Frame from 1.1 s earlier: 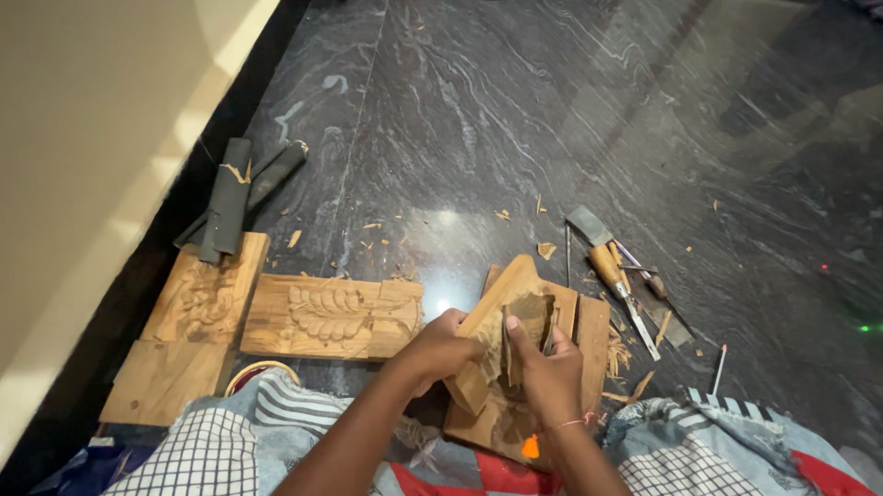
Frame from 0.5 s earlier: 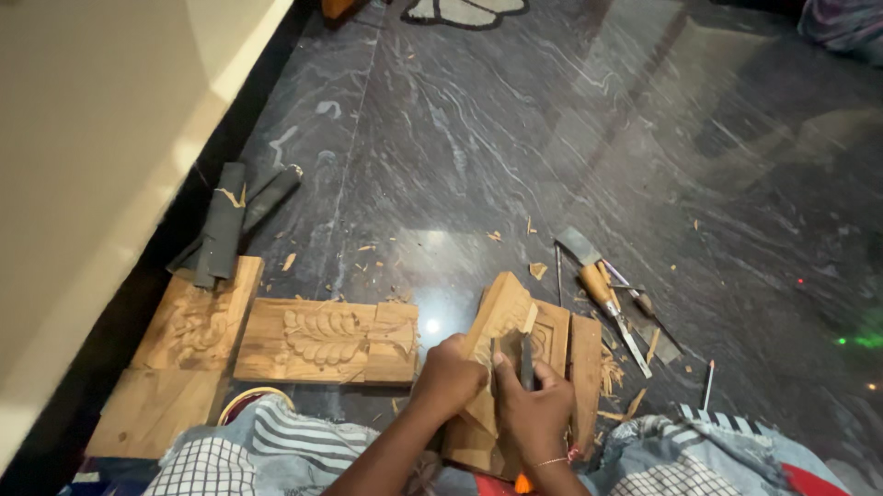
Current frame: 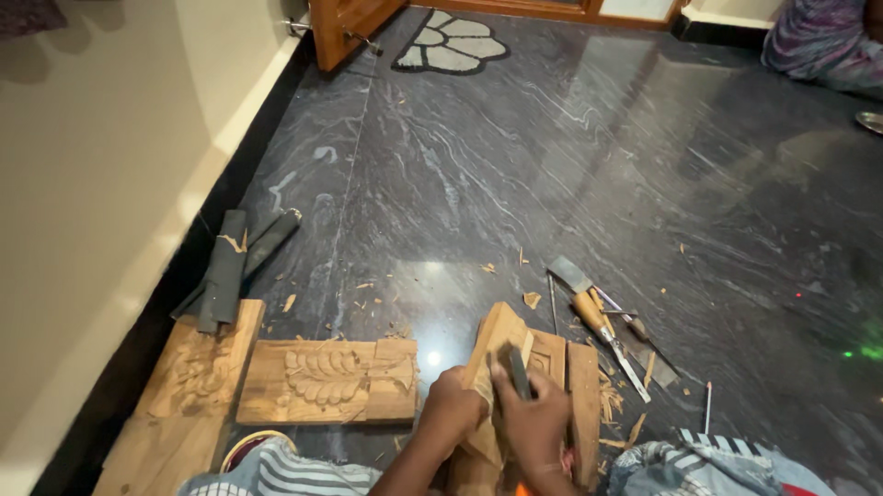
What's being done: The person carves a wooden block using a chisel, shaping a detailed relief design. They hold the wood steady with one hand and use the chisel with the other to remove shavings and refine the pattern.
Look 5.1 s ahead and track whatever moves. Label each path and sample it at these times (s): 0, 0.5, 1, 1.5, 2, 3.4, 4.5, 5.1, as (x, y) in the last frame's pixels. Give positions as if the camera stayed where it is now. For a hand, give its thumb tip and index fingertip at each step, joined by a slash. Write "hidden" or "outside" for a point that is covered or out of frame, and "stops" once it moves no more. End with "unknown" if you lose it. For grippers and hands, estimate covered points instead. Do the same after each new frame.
small wooden block with figure relief: (495, 373) (486, 381) (485, 383) (480, 387) stops
folded piece of sandpaper: (515, 371) (501, 364) (511, 398) (544, 405) (546, 405) (532, 406) (532, 407) (521, 406)
left hand: (480, 407)/(479, 388) (478, 408)/(487, 395) (469, 405)/(475, 394) (456, 413)/(455, 396) (468, 423)/(460, 401) (472, 426)/(462, 398) (473, 426)/(456, 403) (474, 425)/(459, 396)
right hand: (495, 371)/(505, 386) (489, 370)/(503, 389) (494, 395)/(508, 408) (530, 406)/(534, 396) (538, 398)/(536, 390) (522, 411)/(544, 370) (524, 406)/(533, 384) (514, 402)/(525, 383)

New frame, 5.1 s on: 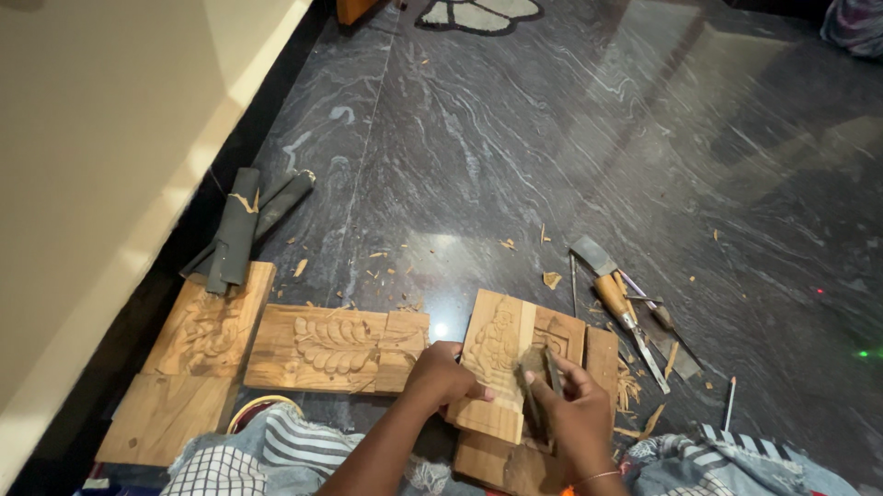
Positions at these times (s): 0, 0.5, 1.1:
folded piece of sandpaper: (539, 382) (503, 361) (499, 364)
right hand: (532, 378)/(545, 359) (485, 364)/(510, 355) (484, 367)/(500, 366)

